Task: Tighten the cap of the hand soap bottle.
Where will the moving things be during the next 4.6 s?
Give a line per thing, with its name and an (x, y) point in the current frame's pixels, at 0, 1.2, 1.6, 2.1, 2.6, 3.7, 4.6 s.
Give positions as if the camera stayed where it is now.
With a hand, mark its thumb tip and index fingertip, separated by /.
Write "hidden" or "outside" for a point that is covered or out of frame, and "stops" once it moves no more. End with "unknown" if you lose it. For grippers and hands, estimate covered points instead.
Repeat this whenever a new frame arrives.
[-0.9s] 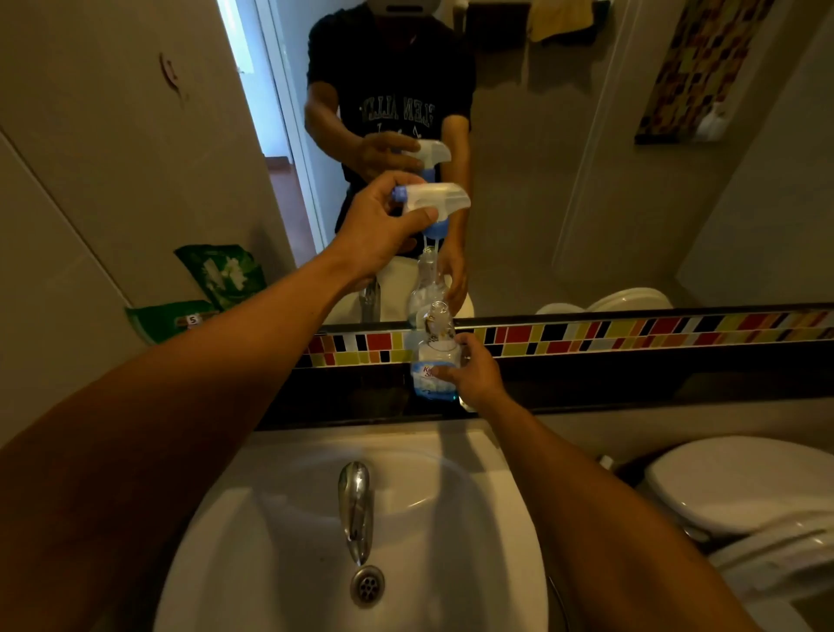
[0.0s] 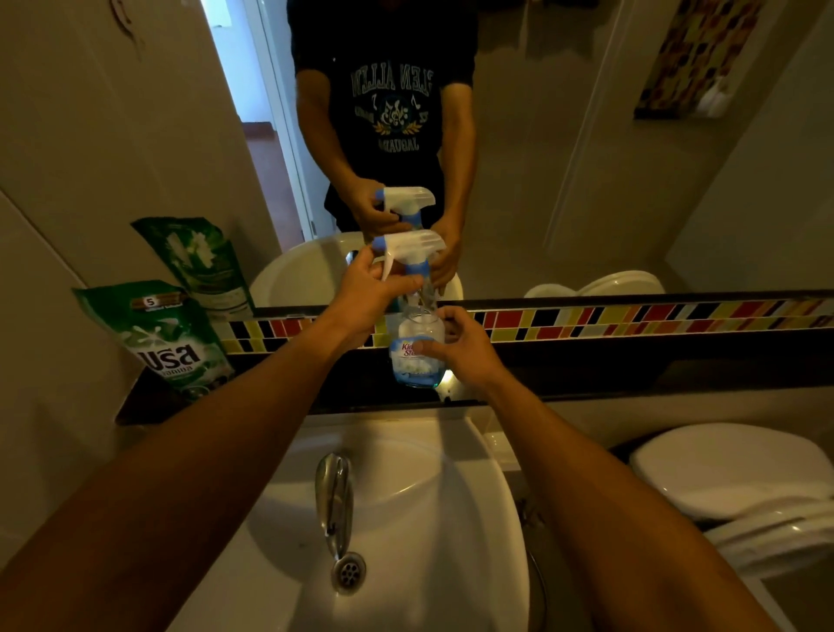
clear bottle with blue label: (418, 349) (411, 373) (412, 368) (407, 370) (401, 369) (395, 373) (394, 379)
white and blue trigger spray cap: (412, 248) (383, 253) (384, 243) (372, 241) (367, 233) (341, 239) (338, 244)
left hand: (419, 281)/(403, 250) (401, 275)/(394, 264) (397, 267)/(389, 247) (390, 266)/(380, 243) (382, 267)/(375, 255) (360, 268)/(359, 264) (353, 271)/(342, 246)
right hand: (417, 344)/(429, 319) (410, 367)/(413, 340) (412, 362)/(418, 330) (406, 363)/(413, 328) (401, 362)/(408, 328) (391, 364)/(398, 326) (391, 369)/(396, 334)

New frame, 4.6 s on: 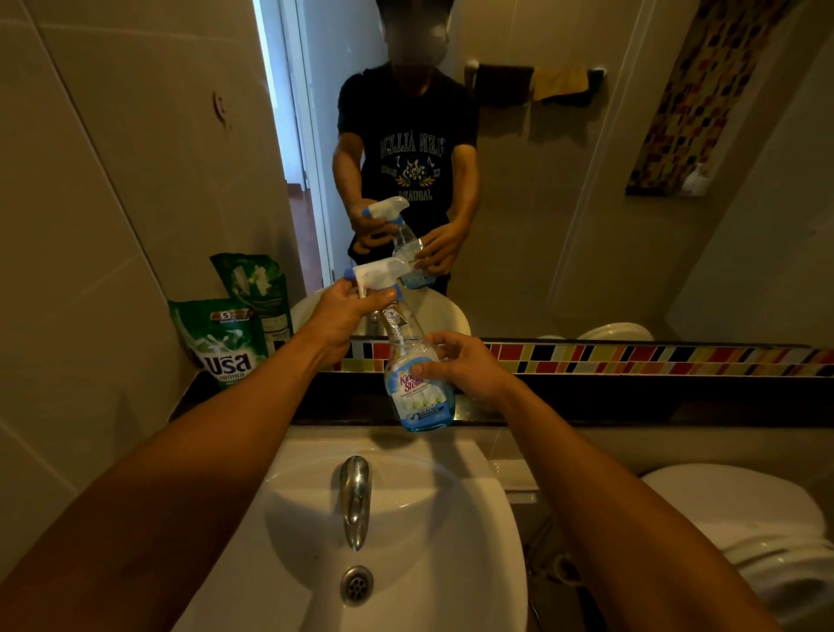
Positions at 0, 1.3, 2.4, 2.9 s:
clear bottle with blue label: (417, 382) (423, 396) (459, 379) (461, 370)
white and blue trigger spray cap: (380, 275) (401, 291) (460, 306) (471, 305)
left hand: (391, 295)/(382, 277) (409, 313)/(405, 291) (422, 407)/(413, 387) (386, 419)/(374, 399)
right hand: (415, 372)/(419, 347) (427, 389)/(424, 366) (464, 381)/(464, 357) (473, 374)/(470, 348)

